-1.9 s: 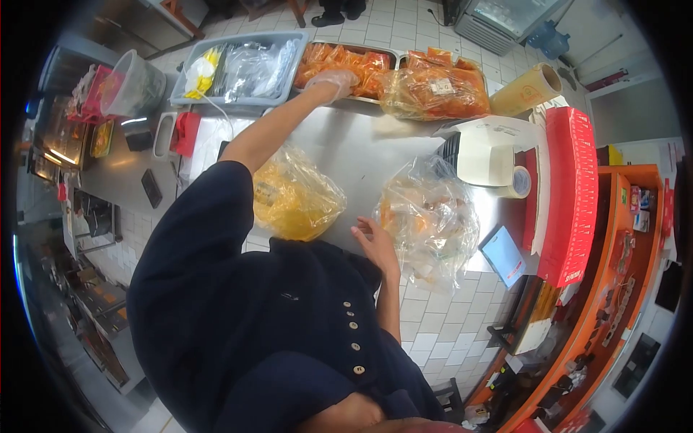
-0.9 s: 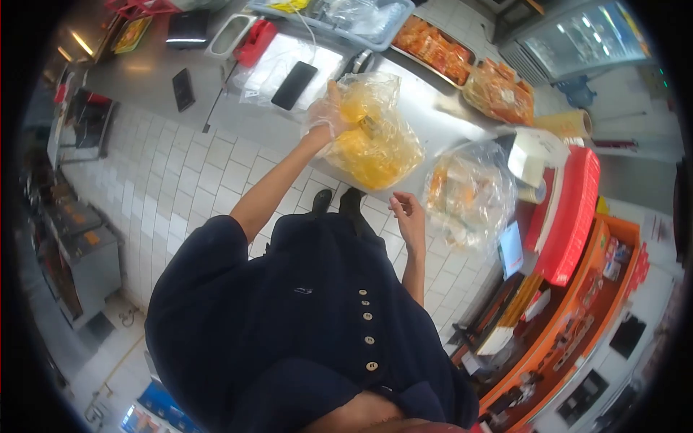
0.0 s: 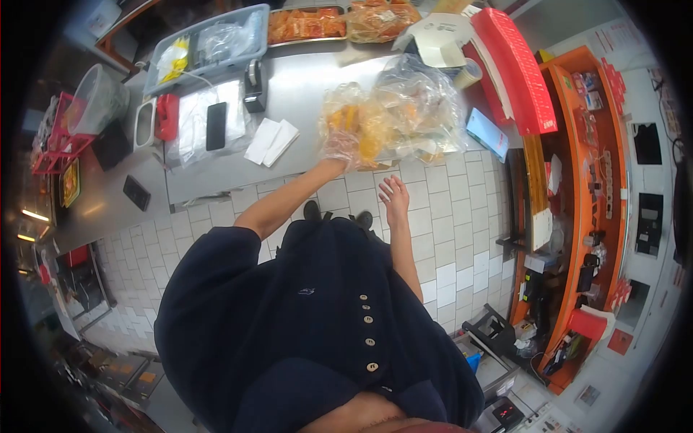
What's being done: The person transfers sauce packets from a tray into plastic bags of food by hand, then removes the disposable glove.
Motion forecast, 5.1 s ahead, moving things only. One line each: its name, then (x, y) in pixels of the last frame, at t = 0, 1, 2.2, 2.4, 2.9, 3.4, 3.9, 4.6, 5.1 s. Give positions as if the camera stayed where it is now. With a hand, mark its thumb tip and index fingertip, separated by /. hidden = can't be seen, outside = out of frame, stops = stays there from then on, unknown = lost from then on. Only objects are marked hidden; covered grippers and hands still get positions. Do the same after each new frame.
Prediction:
yellow-stained plastic bag: (353, 127) (420, 55) (424, 106) (413, 104) (405, 92) (437, 115) (445, 127) (433, 121) (427, 115)
large clear plastic bag of scraps: (420, 108) (428, 127) (443, 123) (443, 124) (437, 119) (465, 141) (467, 133) (460, 141) (448, 132)
clear disposable glove: (341, 149) (421, 103) (410, 98) (398, 91) (396, 96) (411, 116) (445, 138) (439, 119) (430, 98)
left hand: (371, 159)/(361, 116) (431, 74)/(433, 65) (426, 103)/(422, 94) (416, 104)/(413, 95) (412, 79)/(401, 67) (432, 118)/(430, 96) (478, 130)/(467, 119) (471, 116)/(459, 104) (448, 120)/(437, 107)
right hand: (393, 180)/(393, 176) (470, 107)/(463, 104) (500, 107)/(492, 109) (505, 108)/(497, 100) (490, 106)/(471, 118) (525, 108)/(521, 94) (492, 97)/(477, 86) (519, 104)/(499, 94) (482, 134)/(488, 130)

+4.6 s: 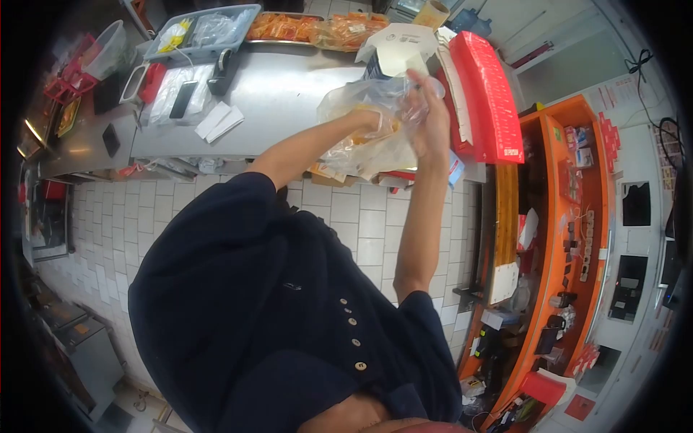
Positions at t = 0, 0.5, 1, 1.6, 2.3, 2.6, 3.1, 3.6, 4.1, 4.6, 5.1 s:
yellow-stained plastic bag: (371, 128) (370, 123) (369, 127) (341, 95) (323, 117) (315, 110) (331, 99) stops
large clear plastic bag of scraps: (374, 135) (369, 134) (372, 136) (349, 103) (311, 120) (317, 101) (334, 111) stops
plastic bag of orange sauce packets: (352, 30) (352, 30) (352, 30) (352, 30) (352, 30) (352, 30) (352, 30) (352, 30) (358, 29) (358, 21) (363, 12)
clear disposable glove: (370, 121) (370, 103) (370, 106) (343, 60) (343, 93) (349, 97) (343, 30) (298, 27) (323, 36) (342, 25) (361, 1)
left hand: (404, 120)/(399, 111) (382, 125)/(378, 114) (381, 125)/(380, 112) (359, 71)/(359, 76) (346, 113)/(349, 116) (346, 119)/(349, 123) (356, 52)/(359, 60) (319, 21)/(312, 28) (334, 27)/(332, 33) (355, 18)/(357, 24) outside/(375, 2)
right hand: (425, 81)/(407, 75) (390, 123)/(400, 121) (346, 151)/(353, 152) (270, 73)/(277, 68) (343, 29)/(344, 37) (364, 24)/(363, 23) (396, 65)/(405, 66) (428, 118)/(422, 118) (380, 184)/(375, 188) (351, 208)/(350, 212) (344, 221)/(341, 224)

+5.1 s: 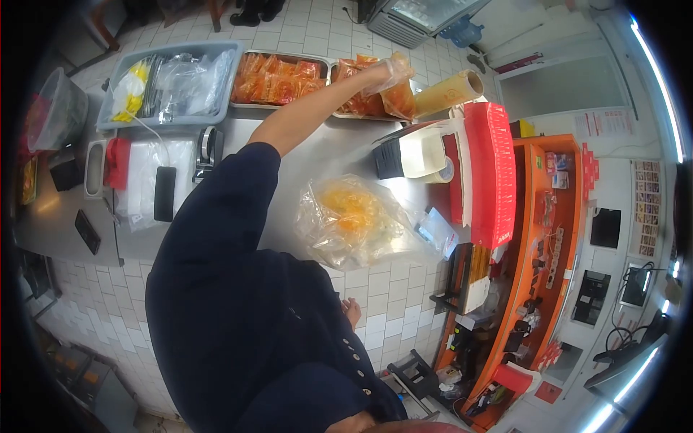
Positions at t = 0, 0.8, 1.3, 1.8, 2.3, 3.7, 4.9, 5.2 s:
plastic bag of orange sauce packets: (392, 92) (360, 89) (366, 88) (369, 91) (368, 89) (357, 91) stops
clear disposable glove: (390, 71) (313, 87) (354, 98) (364, 95) (372, 100) (245, 198) (210, 291) (217, 362)
left hand: (410, 74)/(407, 73) (338, 75)/(328, 77) (376, 108)/(380, 91) (383, 109)/(380, 92) (392, 114)/(385, 103) (266, 187)/(266, 180) (214, 279)/(216, 275) (219, 346)/(221, 347)
right hand: (353, 298)/(349, 297) (352, 310)/(347, 310) (350, 313)/(346, 312) (346, 319)/(343, 319) (350, 313)/(349, 312) (417, 243)/(441, 231) (366, 287)/(372, 281) (341, 298)/(351, 289)

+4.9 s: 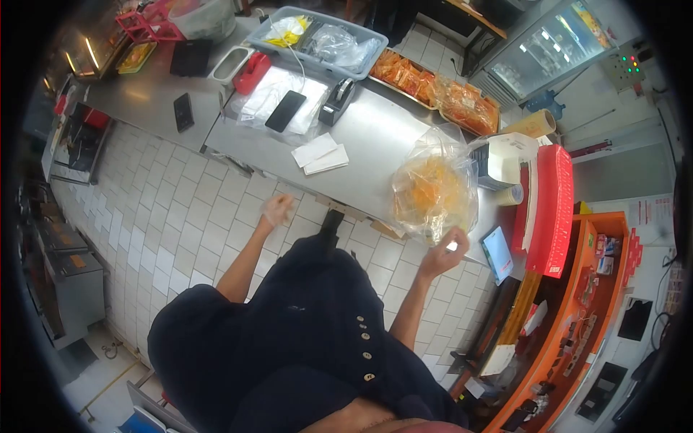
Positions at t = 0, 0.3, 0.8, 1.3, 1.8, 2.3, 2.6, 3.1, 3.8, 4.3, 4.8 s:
yellow-stained plastic bag: (431, 182) (431, 182) (431, 182) (417, 189) (225, 203) (200, 214) (181, 207) (128, 163) (136, 98) stops
large clear plastic bag of scraps: (435, 189) (434, 198) (426, 193) (428, 194) (225, 208) (195, 218) (171, 209) (119, 167) (129, 101) (100, 99) (100, 99)
clear disposable glove: (277, 211) (228, 298) (232, 325) (207, 339) (161, 286) (146, 306) (123, 258) (107, 235) (91, 172) (93, 141) (78, 134)
left hand: (291, 200)/(291, 201) (241, 284)/(241, 287) (234, 311)/(240, 314) (206, 326)/(212, 330) (160, 274)/(165, 278) (136, 294)/(147, 293) (118, 244)/(126, 245) (105, 222)/(111, 222) (87, 162)/(92, 160) (84, 136)/(93, 135) (75, 129)/(80, 124)
right hand: (447, 232)/(454, 228) (415, 247)/(426, 242) (432, 196)/(476, 193) (444, 195)/(458, 190) (223, 189)/(237, 182) (190, 211)/(197, 206) (166, 197)/(175, 197) (101, 115)/(106, 122) (127, 79)/(136, 80) (87, 133)/(89, 123) (79, 128)/(80, 126)

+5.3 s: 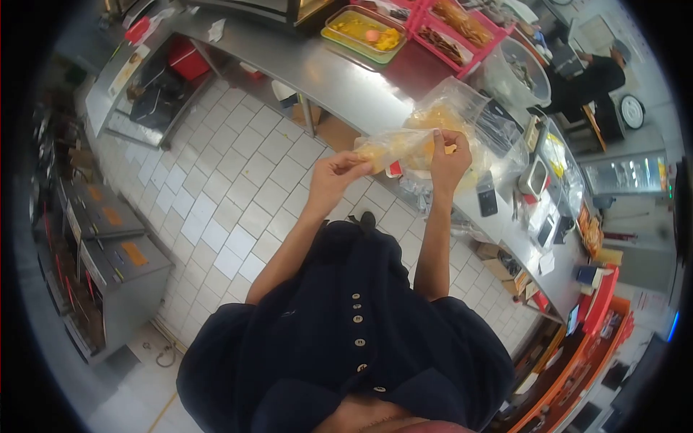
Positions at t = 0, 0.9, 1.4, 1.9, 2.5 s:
yellow-stained plastic bag: (442, 122) (442, 122) (442, 122) (447, 134) (423, 103)
large clear plastic bag of scraps: (457, 130) (475, 154) (476, 148) (453, 142) (435, 109)
clear disposable glove: (394, 147) (512, 130) (480, 127) hidden hidden
left hand: (368, 167)/(371, 160) (474, 129)/(463, 127) (444, 151)/(433, 139) (435, 136)/(428, 123) (412, 116)/(410, 106)
right hand: (439, 131)/(442, 136) (549, 122)/(547, 126) (497, 139)/(500, 131) (476, 169)/(481, 155) (466, 123)/(467, 122)

